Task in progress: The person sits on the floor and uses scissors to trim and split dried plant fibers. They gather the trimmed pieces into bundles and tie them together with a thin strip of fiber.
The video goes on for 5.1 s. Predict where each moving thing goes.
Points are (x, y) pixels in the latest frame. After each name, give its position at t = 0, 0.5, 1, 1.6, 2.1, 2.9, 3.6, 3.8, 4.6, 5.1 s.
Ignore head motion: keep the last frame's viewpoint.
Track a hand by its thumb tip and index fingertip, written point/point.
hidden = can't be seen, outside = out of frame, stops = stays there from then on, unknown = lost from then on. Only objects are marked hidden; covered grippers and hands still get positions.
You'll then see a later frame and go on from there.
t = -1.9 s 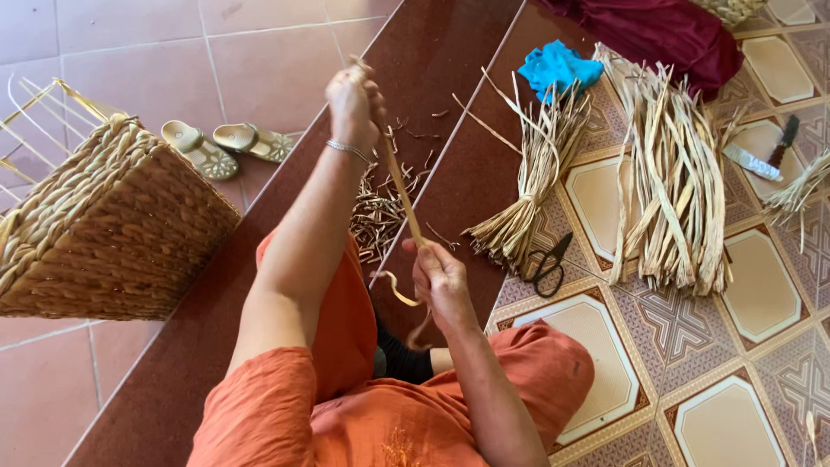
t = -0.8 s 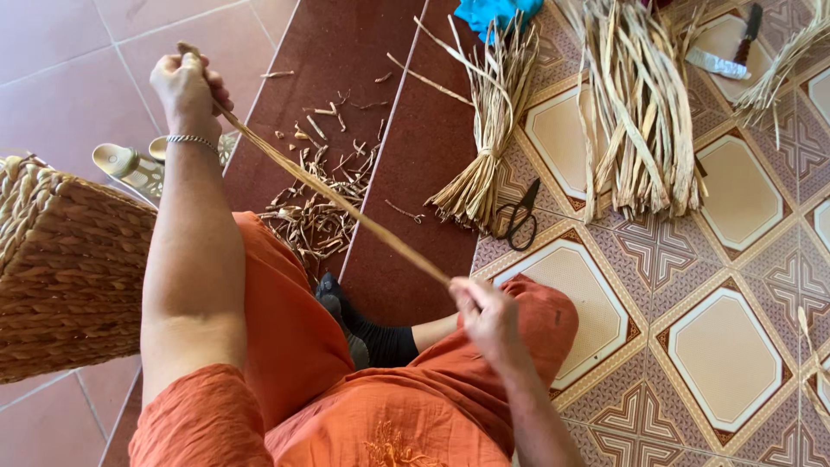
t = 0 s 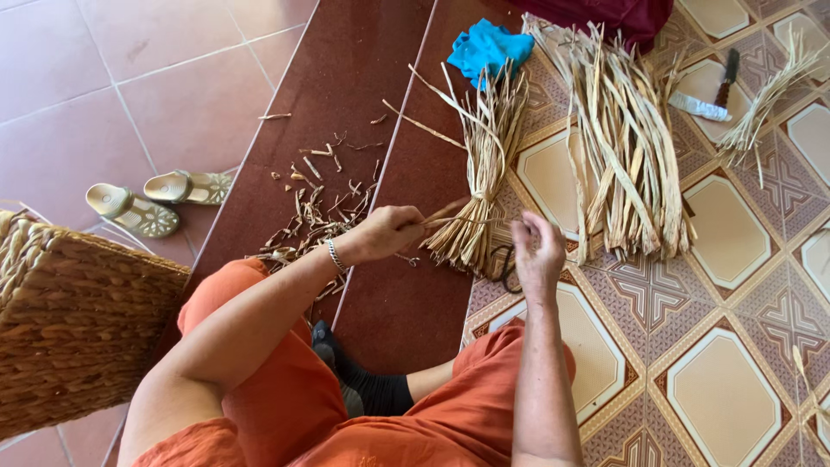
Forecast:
single dried fiber strip: (434, 221) (424, 176) (371, 138) (332, 156) (323, 165) (333, 182) (264, 103) (258, 93) (265, 187) (436, 220)
black metal scissors: (507, 265) (514, 249) (526, 262) (363, 243) (352, 224) (374, 216) (393, 300) (396, 303) (416, 321) (416, 321)
left hand: (423, 231)/(421, 234) (417, 189)/(421, 189) (375, 146)/(376, 148) (325, 166)/(326, 168) (327, 176)/(327, 178) (311, 188)/(324, 192) (271, 134)/(280, 123) (266, 127)/(277, 116) (161, 84)/(169, 66) (400, 233)/(393, 239)
right hand: (511, 220)/(523, 210) (500, 263)/(524, 246) (518, 252)/(532, 246) (387, 251)/(362, 214) (359, 229)/(352, 199) (392, 211)/(366, 187) (393, 309)/(396, 281) (395, 313)/(401, 285) (370, 301)/(357, 302) (444, 273)/(435, 267)

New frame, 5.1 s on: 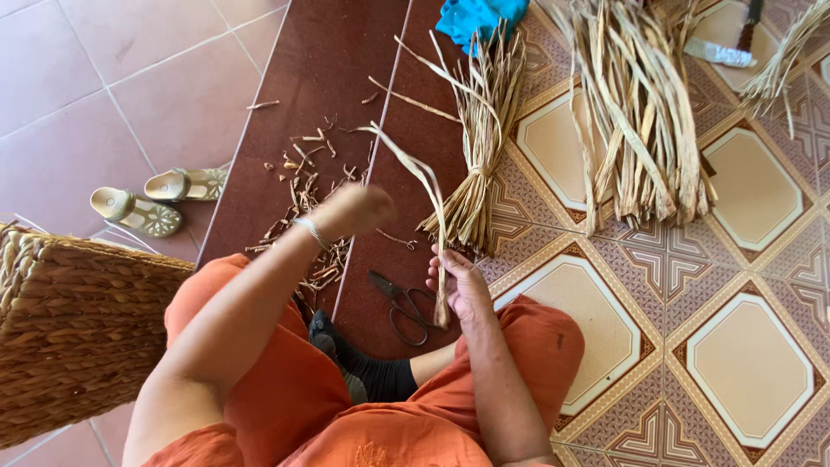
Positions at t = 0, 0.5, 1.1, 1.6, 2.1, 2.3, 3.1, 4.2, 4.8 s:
single dried fiber strip: (432, 197) (427, 211) (391, 168) (329, 229) (333, 242) (334, 242) (340, 246) (346, 242) (352, 228)
tied bundle of dried fibers: (480, 149) (480, 149) (480, 149) (425, 163) (403, 208) (403, 210) (404, 204) stops
left hand: (394, 214)/(389, 220) (425, 313)/(448, 310) (388, 178)/(388, 153) (426, 208)/(431, 198) (426, 223)/(421, 219) (428, 229)/(425, 221) (444, 239)/(438, 228) (442, 234)/(442, 235) (452, 236)/(445, 241)
right hand: (444, 251)/(434, 246) (439, 256)/(430, 256) (440, 190)/(503, 183) (463, 247)/(462, 226) (443, 262)/(464, 225) (433, 259)/(453, 232) (434, 253)/(451, 233) (429, 252)/(448, 227) (427, 240)/(439, 236)

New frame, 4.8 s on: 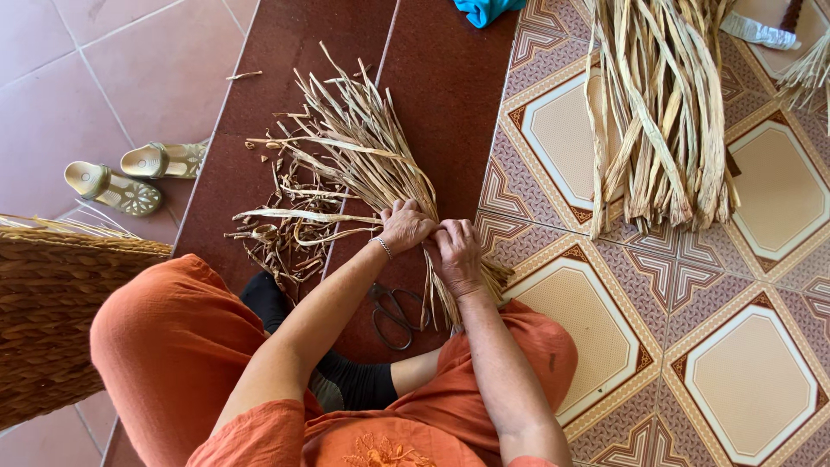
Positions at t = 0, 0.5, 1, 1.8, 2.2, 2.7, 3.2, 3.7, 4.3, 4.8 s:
single dried fiber strip: (337, 218) (343, 203) (355, 205) (366, 212) (358, 202) hidden hidden hidden hidden hidden
black metal scissors: (393, 309) (393, 309) (393, 309) (393, 309) (393, 309) (393, 309) (393, 309) (374, 297) (446, 245) (445, 240)
tied bundle of dried fibers: (402, 195) (400, 193) (401, 194) (408, 209) (403, 193) (419, 155) (435, 182) (330, 185) (346, 218) (248, 174)
left hand: (446, 229)/(439, 234) (432, 233)/(434, 227) (444, 240)/(436, 228) (438, 232)/(437, 225) (447, 227)/(438, 225) (424, 214)/(432, 210) (430, 269)/(399, 236) (308, 288)/(285, 248) (280, 319)/(279, 271) (200, 268)/(184, 218)
right hand: (418, 234)/(432, 230) (433, 244)/(438, 243) (451, 265)/(452, 264) (475, 322)/(484, 319) (450, 297)/(481, 259) (459, 258)/(468, 215) (451, 240)/(424, 248) (391, 308)/(397, 279) (464, 248)/(476, 240) (459, 246)/(473, 229)

